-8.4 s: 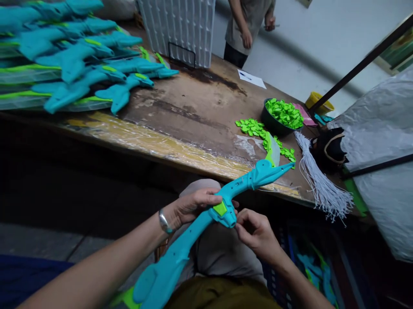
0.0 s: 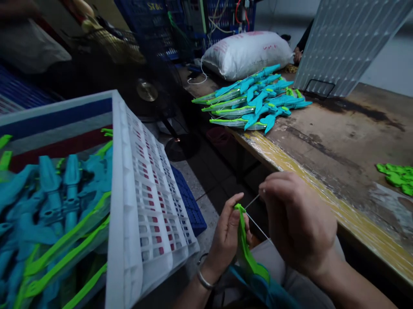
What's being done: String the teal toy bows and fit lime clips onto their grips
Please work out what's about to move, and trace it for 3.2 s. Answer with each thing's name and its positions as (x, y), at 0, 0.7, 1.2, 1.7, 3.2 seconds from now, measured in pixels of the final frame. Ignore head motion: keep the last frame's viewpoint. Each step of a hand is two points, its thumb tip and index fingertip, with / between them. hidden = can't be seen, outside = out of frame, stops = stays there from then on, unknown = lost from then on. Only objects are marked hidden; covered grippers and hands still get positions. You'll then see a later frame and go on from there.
teal and lime toy bow: (271, 290) (266, 283) stops
white bowstring: (256, 220) (256, 213) (274, 256) (251, 222) (261, 227)
left hand: (240, 211)/(245, 201) (251, 214)/(252, 217) (251, 212)/(251, 217) (254, 214)/(250, 219) (254, 215)/(250, 228)
right hand: (264, 195)/(252, 197) (251, 214)/(259, 212) (253, 215)/(260, 219) (260, 213)/(260, 219) (274, 226)/(275, 240)

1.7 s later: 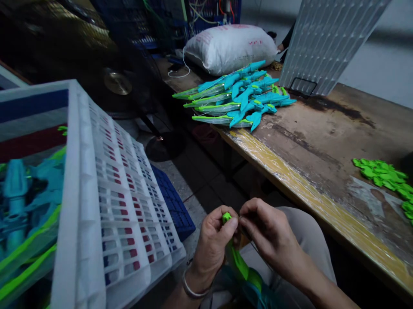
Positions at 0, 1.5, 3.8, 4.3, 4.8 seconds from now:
teal and lime toy bow: (253, 285) (253, 285) (280, 103) stops
white bowstring: (236, 225) (247, 227) (260, 109) stops
left hand: (238, 218)/(234, 223) (237, 220)/(233, 233) (8, 140)/(18, 143) unknown
right hand: (243, 217)/(243, 224) (257, 231)/(258, 245) unknown

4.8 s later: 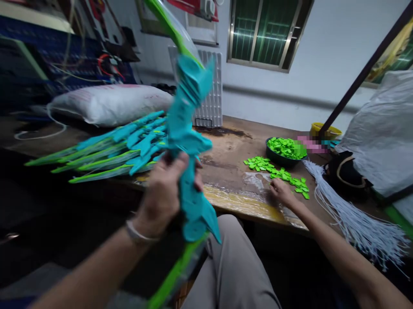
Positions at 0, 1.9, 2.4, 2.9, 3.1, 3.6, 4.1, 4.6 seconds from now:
teal and lime toy bow: (185, 150) (199, 224) (182, 216) (191, 222) (193, 215) (196, 225) (193, 225) (198, 233)
lime plastic clip: hidden (206, 222) (176, 216) (184, 218) hidden hidden hidden hidden
left hand: (201, 163)/(202, 169) (206, 228)/(206, 224) (175, 210)/(184, 233) (191, 210)/(206, 229) (195, 212)/(205, 220) (198, 219)/(205, 238) (198, 219)/(195, 241) (200, 225)/(208, 237)
right hand: (264, 184)/(267, 185) (200, 226)/(204, 218) (269, 190)/(270, 193) (279, 183)/(284, 182) (272, 179)/(273, 181) (205, 227)/(208, 233) (197, 231)/(197, 235) (195, 236)/(185, 223)

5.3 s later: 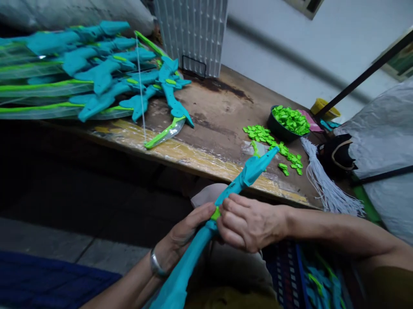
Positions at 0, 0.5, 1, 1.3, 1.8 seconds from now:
teal and lime toy bow: (216, 218) (215, 218) (224, 249) (224, 252) (221, 262)
white bowstring: hidden hidden (315, 194) (291, 202) (236, 221)
lime plastic clip: (216, 214) (215, 222) (226, 260) (227, 263) (219, 275)
left hand: (218, 209)/(218, 212) (221, 216)/(222, 201) (232, 243)/(229, 235) (231, 246)/(231, 235) (221, 254)/(225, 247)
right hand: (220, 234)/(217, 225) (298, 182)/(298, 186) (313, 168)/(313, 173) (253, 235)/(250, 240) (217, 234)/(214, 234)

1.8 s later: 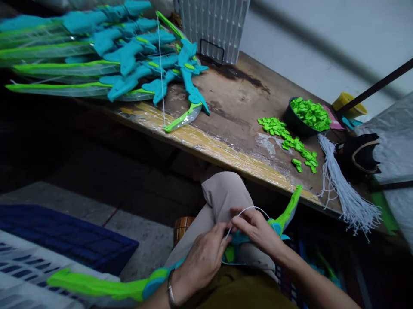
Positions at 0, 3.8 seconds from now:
teal and lime toy bow: (231, 244) (195, 262)
left hand: (232, 237)/(235, 231) (27, 244)/(104, 233)

